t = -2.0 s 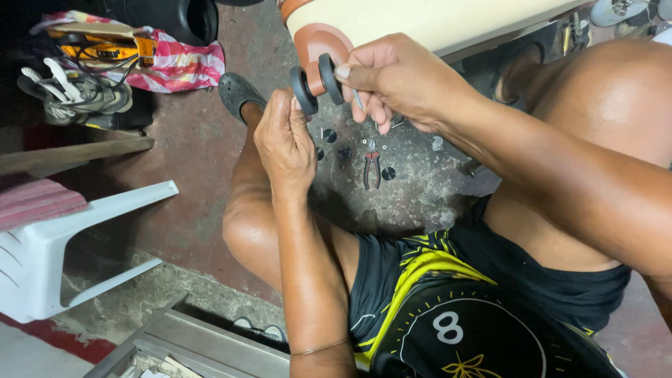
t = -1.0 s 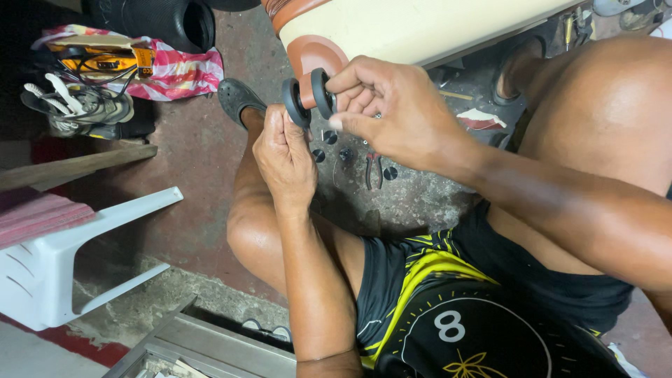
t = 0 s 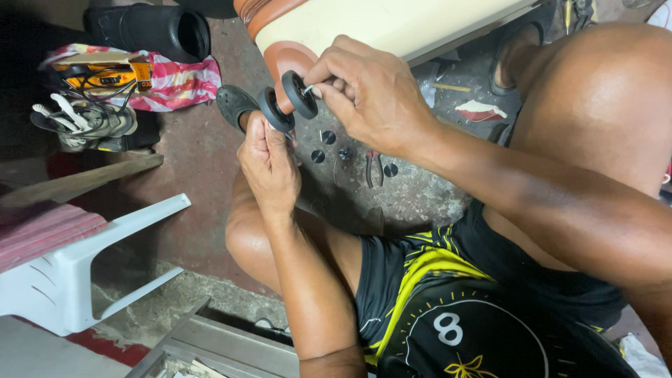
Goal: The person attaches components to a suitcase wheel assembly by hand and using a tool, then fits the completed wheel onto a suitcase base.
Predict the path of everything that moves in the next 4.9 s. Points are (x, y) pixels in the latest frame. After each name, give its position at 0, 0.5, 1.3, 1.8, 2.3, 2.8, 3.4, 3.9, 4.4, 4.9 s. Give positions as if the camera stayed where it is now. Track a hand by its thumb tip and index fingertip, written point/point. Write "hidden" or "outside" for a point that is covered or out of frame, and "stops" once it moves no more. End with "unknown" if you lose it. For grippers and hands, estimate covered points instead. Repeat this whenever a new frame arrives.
black double caster wheel: (288, 101) (284, 106) (291, 100) (299, 109) (295, 108) (290, 108) (293, 104) (295, 103) (291, 109) (289, 106)
silver hex key: (313, 88) (307, 101) (329, 109) (339, 118) (332, 114) (319, 97) (322, 96) (331, 97) (321, 107) (314, 107)
silver hex key: (292, 138) (288, 138) (292, 135) hidden hidden hidden (266, 134) (263, 129) (254, 135) (262, 138)
left hand: (275, 117)/(287, 134) (270, 116)/(283, 131) (273, 118)/(284, 131) (280, 124)/(286, 129) (275, 122)/(284, 126) (273, 123)/(285, 134) (263, 113)/(270, 138) (265, 109)/(266, 132) (264, 111)/(258, 133) (263, 104)/(270, 129)
right hand: (317, 95)/(314, 83) (316, 100)/(316, 93) (315, 90)/(322, 102) (318, 97)/(331, 117) (317, 95)/(325, 115) (319, 98)/(323, 94) (323, 100)/(330, 90) (327, 101)/(332, 93) (323, 109)/(326, 101) (317, 106)/(319, 105)

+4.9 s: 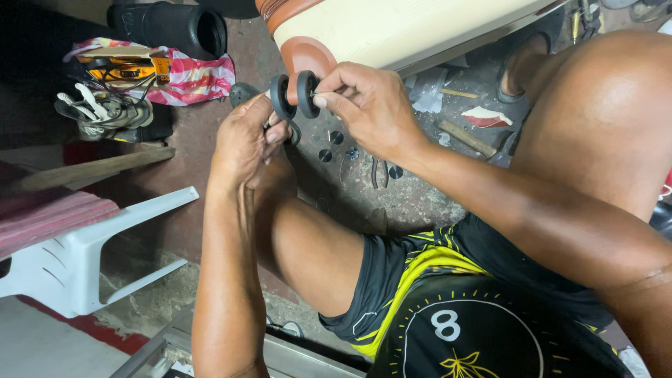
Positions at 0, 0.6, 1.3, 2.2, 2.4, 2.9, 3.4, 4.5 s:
black double caster wheel: (295, 96) (301, 94) (308, 88) (303, 88) (301, 97) (300, 99) (305, 114) (300, 107)
silver hex key: (318, 98) (336, 113) (340, 95) (329, 91) (324, 90) (337, 111) (338, 97) hidden
silver hex key: (268, 124) (287, 131) (302, 127) (300, 122) (293, 131) (289, 130) (282, 133) (281, 130)
left hand: (271, 92)/(276, 116) (278, 100)/(301, 111) (293, 104)/(302, 111) (286, 104)/(302, 116) (280, 106)/(295, 120) (276, 103)/(290, 119) (267, 106)/(284, 107) (290, 111)/(286, 111)
right hand: (321, 97)/(323, 96) (322, 93)/(327, 98) (333, 82)/(333, 92) (326, 81)/(335, 90) (318, 89)/(332, 91) (325, 88)/(330, 106) (352, 97)/(335, 95) (308, 131)/(311, 86)

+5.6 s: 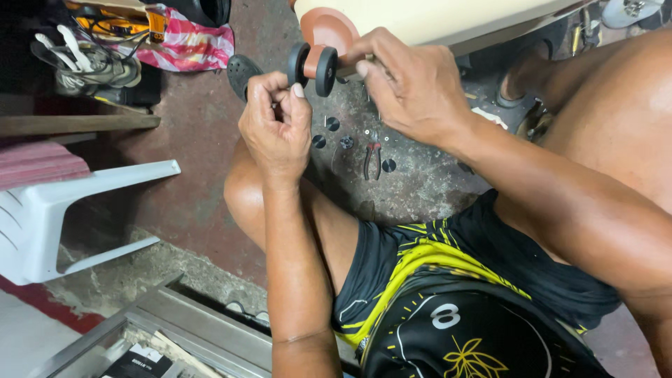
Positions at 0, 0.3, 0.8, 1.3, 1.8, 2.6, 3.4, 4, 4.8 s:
black double caster wheel: (313, 67) (307, 72) (307, 74) (306, 76) (306, 78) (298, 63) (303, 77) (323, 75) (322, 66)
silver hex key: (372, 59) (341, 72) (339, 77) (339, 81) (369, 72) (397, 101) hidden hidden (356, 77)
silver hex key: (276, 105) (274, 105) (280, 110) (285, 115) (278, 114) (274, 113) (277, 114) (291, 101) (306, 98)
left hand: (294, 89)/(286, 87) (294, 89)/(285, 81) (297, 90)/(287, 77) (296, 94)/(283, 78) (293, 93)/(283, 71) (289, 85)/(277, 65) (297, 86)/(286, 81) (312, 79)/(301, 71) (314, 74)/(309, 60)
right hand: (365, 69)/(353, 52) (335, 82)/(337, 66) (330, 87)/(338, 74) (330, 84)/(341, 75) (382, 65)/(378, 60) (403, 103)/(395, 99) (393, 131)/(393, 123) (383, 106)/(383, 98) (355, 77)/(358, 69)

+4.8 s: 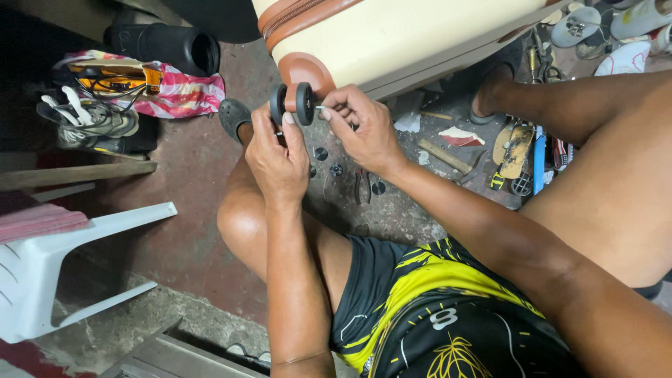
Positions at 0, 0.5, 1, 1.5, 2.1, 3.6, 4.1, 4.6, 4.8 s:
silver hex key: (326, 110) (315, 103) (315, 107) (317, 115) (317, 122) (312, 126) (314, 95) (317, 107) (316, 92)
silver hex key: (280, 132) (279, 134) (279, 135) (280, 134) (283, 137) (276, 144) (280, 148) stops
left hand: (286, 112)/(280, 100) (285, 114)/(280, 103) (287, 115)/(280, 103) (285, 121)/(271, 100) (287, 121)/(274, 103) (280, 117)/(275, 111) stops
right hand: (325, 111)/(327, 104) (316, 107)/(319, 100) (316, 108)/(322, 103) (310, 100)/(312, 104) (312, 102)/(313, 110) (320, 121)/(308, 100) (316, 111)/(321, 119) (313, 110)/(328, 116) (316, 111)/(319, 127)

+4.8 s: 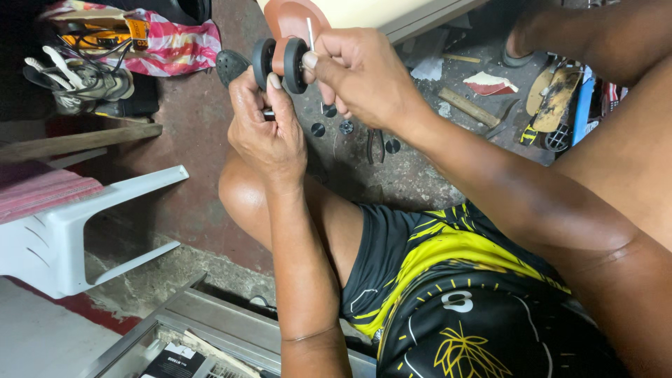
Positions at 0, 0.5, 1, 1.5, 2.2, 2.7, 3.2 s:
black double caster wheel: (280, 64) (273, 61) (271, 74) (278, 76) (282, 73) (282, 74) (292, 71)
silver hex key: (311, 37) (298, 52) (297, 63) (307, 60) (313, 61) (309, 71) (323, 57)
silver hex key: (269, 112) (264, 109) (221, 122) (253, 84) (263, 90) (266, 84) (283, 90)
left hand: (271, 78)/(264, 67) (247, 101)/(263, 72) (219, 118)/(210, 98) (246, 90)/(236, 64) (260, 96)/(259, 78) (263, 91)/(262, 79) (279, 95)/(281, 84)
right hand: (311, 63)/(316, 83) (302, 63)/(309, 56) (296, 86)/(305, 76) (303, 82)/(303, 73) (311, 70)/(305, 63) (305, 78)/(302, 71) (318, 61)/(311, 59)

